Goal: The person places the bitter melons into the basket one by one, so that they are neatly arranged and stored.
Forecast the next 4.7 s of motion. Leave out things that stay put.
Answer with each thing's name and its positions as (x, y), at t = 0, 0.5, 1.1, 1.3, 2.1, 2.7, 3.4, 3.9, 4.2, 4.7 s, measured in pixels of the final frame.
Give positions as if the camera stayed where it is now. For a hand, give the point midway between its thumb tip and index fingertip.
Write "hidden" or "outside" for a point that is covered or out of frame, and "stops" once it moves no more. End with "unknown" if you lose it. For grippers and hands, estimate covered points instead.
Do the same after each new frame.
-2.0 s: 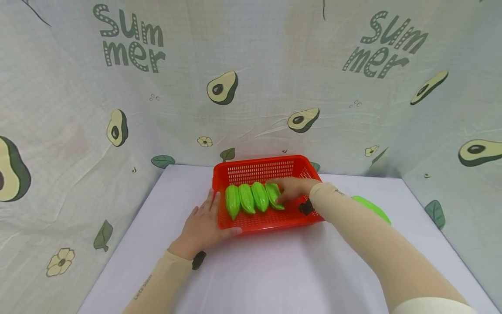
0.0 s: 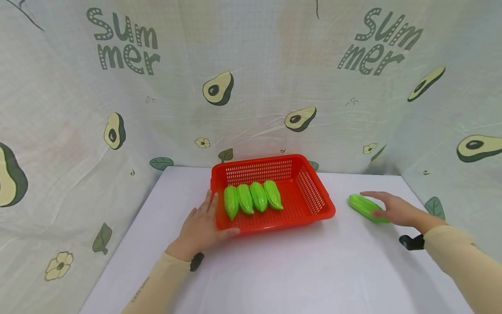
green bitter melon: (368, 208) (366, 210) (368, 213) (368, 214) (368, 213) (371, 202) (341, 164) (301, 165) (294, 171) (291, 182)
right hand: (370, 207) (368, 211) (367, 217) (367, 218) (367, 215) (370, 204) (340, 165) (300, 165) (291, 172) (287, 182)

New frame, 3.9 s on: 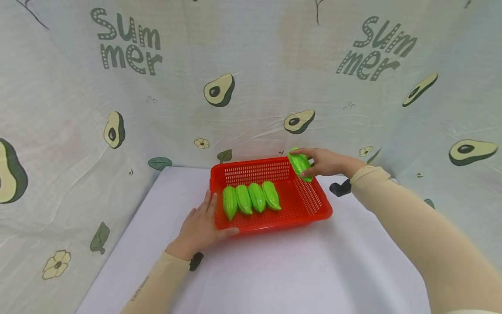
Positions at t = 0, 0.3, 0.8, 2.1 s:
green bitter melon: (300, 166) (293, 172) (289, 183) (284, 195)
right hand: (299, 166) (290, 173) (286, 183) (279, 194)

